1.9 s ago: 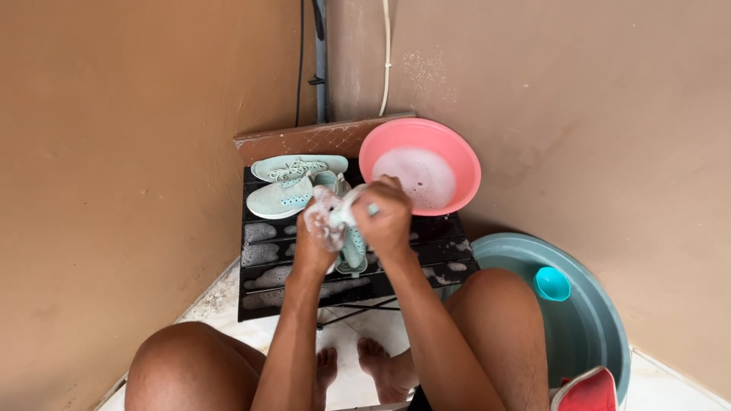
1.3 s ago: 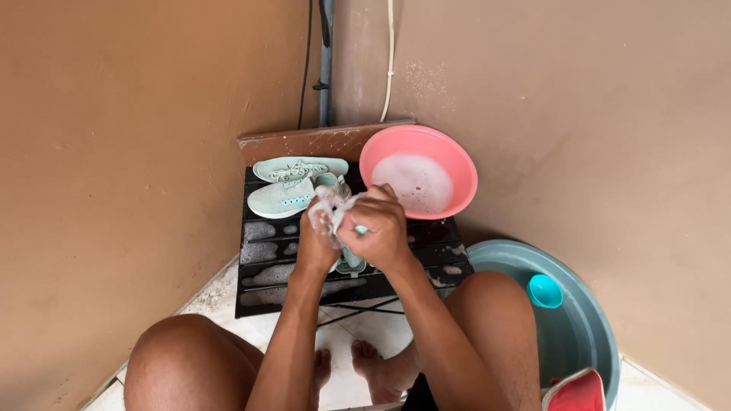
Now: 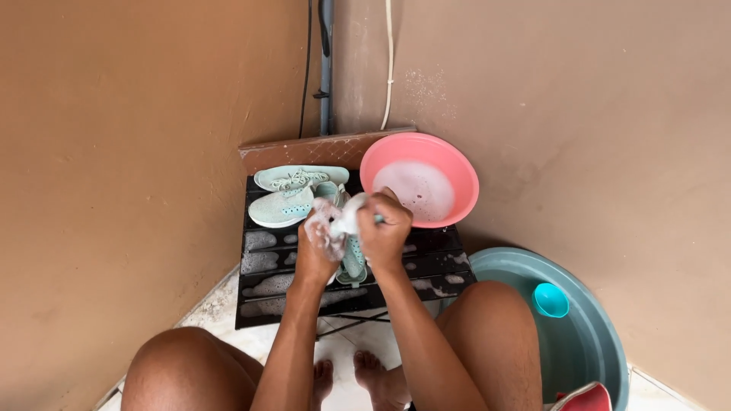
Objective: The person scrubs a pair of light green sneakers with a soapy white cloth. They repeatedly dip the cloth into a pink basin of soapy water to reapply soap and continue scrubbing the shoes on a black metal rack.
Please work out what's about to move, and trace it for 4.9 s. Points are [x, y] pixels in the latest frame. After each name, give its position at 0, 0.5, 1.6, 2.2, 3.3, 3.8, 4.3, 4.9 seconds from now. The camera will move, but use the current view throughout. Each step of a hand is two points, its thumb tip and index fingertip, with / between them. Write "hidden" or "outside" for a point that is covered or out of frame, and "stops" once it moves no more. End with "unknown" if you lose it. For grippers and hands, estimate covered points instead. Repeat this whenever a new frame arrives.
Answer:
soapy light green sneaker: [347, 249] [346, 245] [332, 245] [342, 245] [343, 246] [349, 249] [331, 246] [318, 253]
foamy scrub brush with teal handle: [358, 215] [364, 214] [334, 228] [361, 221] [359, 215] [384, 216] [360, 220] [337, 240]
left hand: [345, 231]/[343, 221] [340, 226]/[339, 217] [339, 229]/[337, 221] [336, 228]/[335, 224] [343, 230]/[341, 227] [351, 230]/[350, 224] [330, 205]/[320, 202] [294, 218]/[284, 224]
right hand: [362, 201]/[361, 223] [375, 205]/[361, 216] [333, 220]/[338, 238] [372, 206]/[361, 214] [362, 204]/[360, 220] [403, 196]/[393, 211] [372, 195]/[360, 213] [343, 221]/[337, 229]

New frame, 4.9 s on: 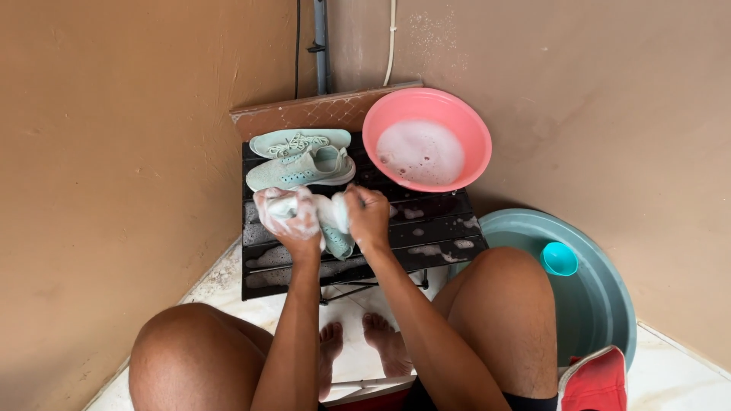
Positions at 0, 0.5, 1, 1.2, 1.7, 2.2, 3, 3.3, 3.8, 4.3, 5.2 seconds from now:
foamy scrub brush with teal handle: [343, 210] [345, 209] [353, 215] [354, 216] [359, 214] [365, 214] [356, 205] [359, 213] [360, 211] [356, 209] [354, 210]
left hand: [296, 189]/[285, 195] [297, 190]/[289, 197] [322, 192]/[309, 197] [327, 192]/[311, 195] [336, 191]/[321, 200] [335, 187]/[311, 193] [310, 185]/[302, 186] [299, 188]/[303, 178] [312, 184]/[303, 187] [316, 184]/[295, 190] [320, 182]/[296, 188]
right hand: [348, 189]/[342, 198] [346, 195]/[342, 194] [355, 192]/[348, 202] [360, 193]/[353, 203] [364, 194]/[362, 211] [366, 184]/[366, 207] [362, 183]/[360, 205] [360, 204]/[361, 220] [365, 202]/[363, 220] [368, 190]/[365, 213] [357, 196]/[353, 204]

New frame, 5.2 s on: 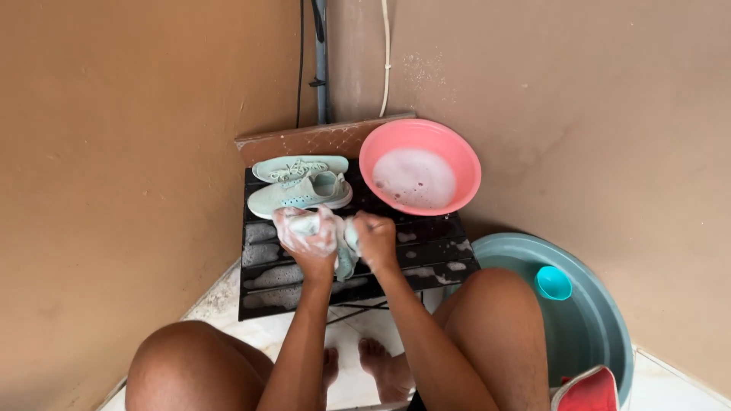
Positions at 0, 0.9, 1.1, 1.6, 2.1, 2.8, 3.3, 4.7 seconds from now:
foamy scrub brush with teal handle: [353, 233] [353, 233] [356, 229] [359, 234] [362, 221] [356, 225] [359, 219] [366, 225]
left hand: [321, 206]/[298, 211] [321, 206]/[296, 210] [322, 206]/[297, 210] [329, 196]/[300, 203] [348, 204]/[314, 206] [338, 203]/[307, 205] [342, 204]/[314, 208] [345, 203]/[317, 202]
right hand: [356, 220]/[352, 228] [354, 213]/[358, 237] [362, 210]/[361, 233] [363, 218]/[360, 229] [372, 205]/[363, 225] [365, 213]/[357, 228] [372, 208]/[364, 225] [378, 209]/[369, 216]

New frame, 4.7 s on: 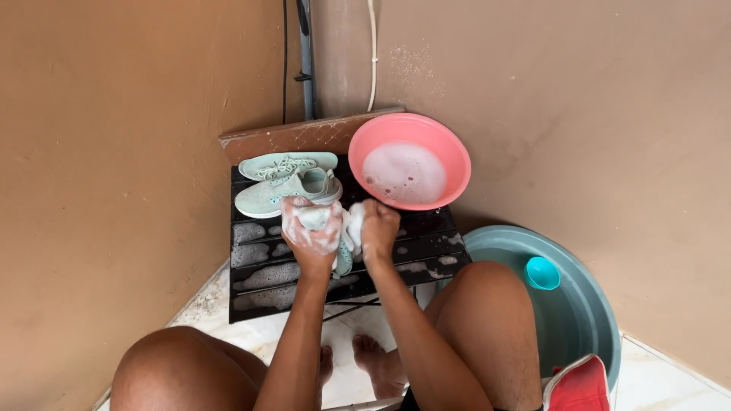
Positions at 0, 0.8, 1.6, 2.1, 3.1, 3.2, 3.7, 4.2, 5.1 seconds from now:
soapy light green sneaker: [332, 234] [327, 238] [322, 239] [320, 239] [328, 240] [327, 238] [337, 236] [347, 235] [343, 233]
foamy scrub brush with teal handle: [356, 223] [351, 230] [349, 224] [346, 238] [350, 227] [345, 224] [362, 219] [371, 209] [352, 212]
left hand: [334, 201]/[305, 201] [320, 204]/[308, 207] [304, 210]/[302, 197] [320, 217]/[309, 203] [314, 221]/[318, 212] [318, 218]/[320, 207] [347, 224]/[310, 208] [366, 227]/[323, 205] [368, 233]/[328, 215]
right hand: [368, 206]/[359, 214] [360, 209]/[354, 224] [358, 196]/[352, 220] [354, 221]/[350, 237] [355, 203]/[352, 225] [351, 195]/[352, 222] [376, 193]/[372, 221] [370, 188]/[378, 214] [353, 192]/[353, 218]

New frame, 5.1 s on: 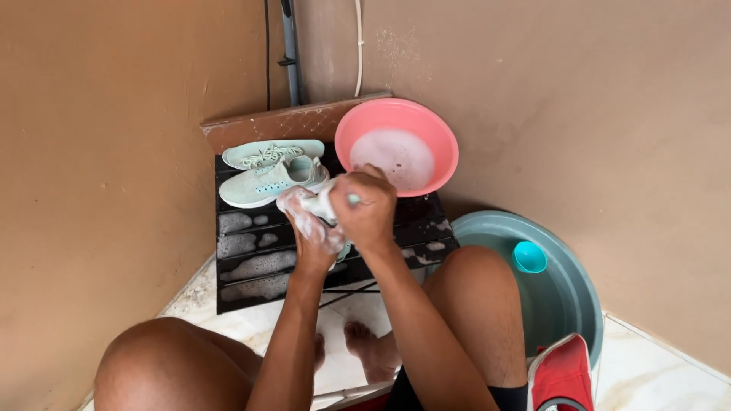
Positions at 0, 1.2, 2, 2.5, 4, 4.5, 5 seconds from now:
soapy light green sneaker: [329, 220] [328, 217] [327, 215] [326, 219] [322, 225] [317, 228] [315, 232]
foamy scrub brush with teal handle: [336, 199] [350, 198] [349, 196] [336, 201] [349, 205] [339, 219] [339, 213]
left hand: [354, 220]/[313, 202] [348, 205]/[312, 195] [343, 205]/[312, 213] [340, 202]/[314, 210] [312, 194]/[314, 195] [295, 201]/[289, 207] [294, 204]/[286, 208]
right hand: [337, 178]/[337, 205] [362, 186]/[364, 219] [358, 176]/[359, 201] [333, 188]/[345, 214] [357, 185]/[350, 199] [346, 202]/[340, 215] [341, 193]/[338, 207]

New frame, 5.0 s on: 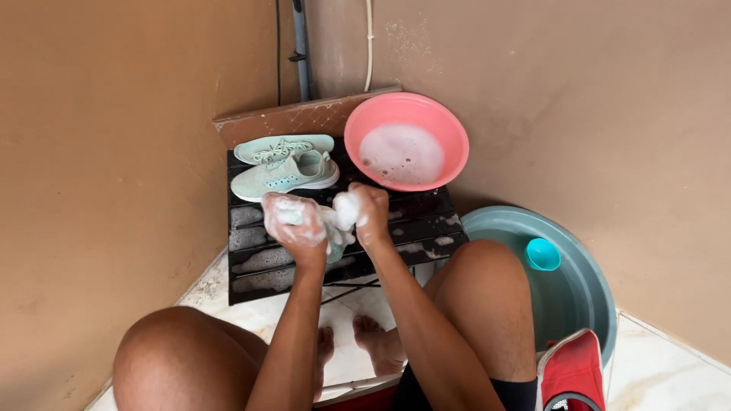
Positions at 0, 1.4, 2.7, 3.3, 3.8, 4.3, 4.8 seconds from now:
foamy scrub brush with teal handle: [347, 209] [342, 215] [340, 199] [322, 209] [343, 199] [335, 203] [332, 212]
left hand: [303, 200]/[295, 204] [293, 199]/[282, 201] [298, 189]/[303, 192] [307, 188]/[302, 202] [307, 202]/[317, 204] [311, 195]/[314, 195] [347, 197]/[311, 192]
right hand: [350, 189]/[347, 203] [348, 188]/[347, 216] [359, 180]/[343, 200] [325, 180]/[326, 217] [355, 174]/[352, 198] [346, 176]/[346, 203] [335, 183]/[337, 211]

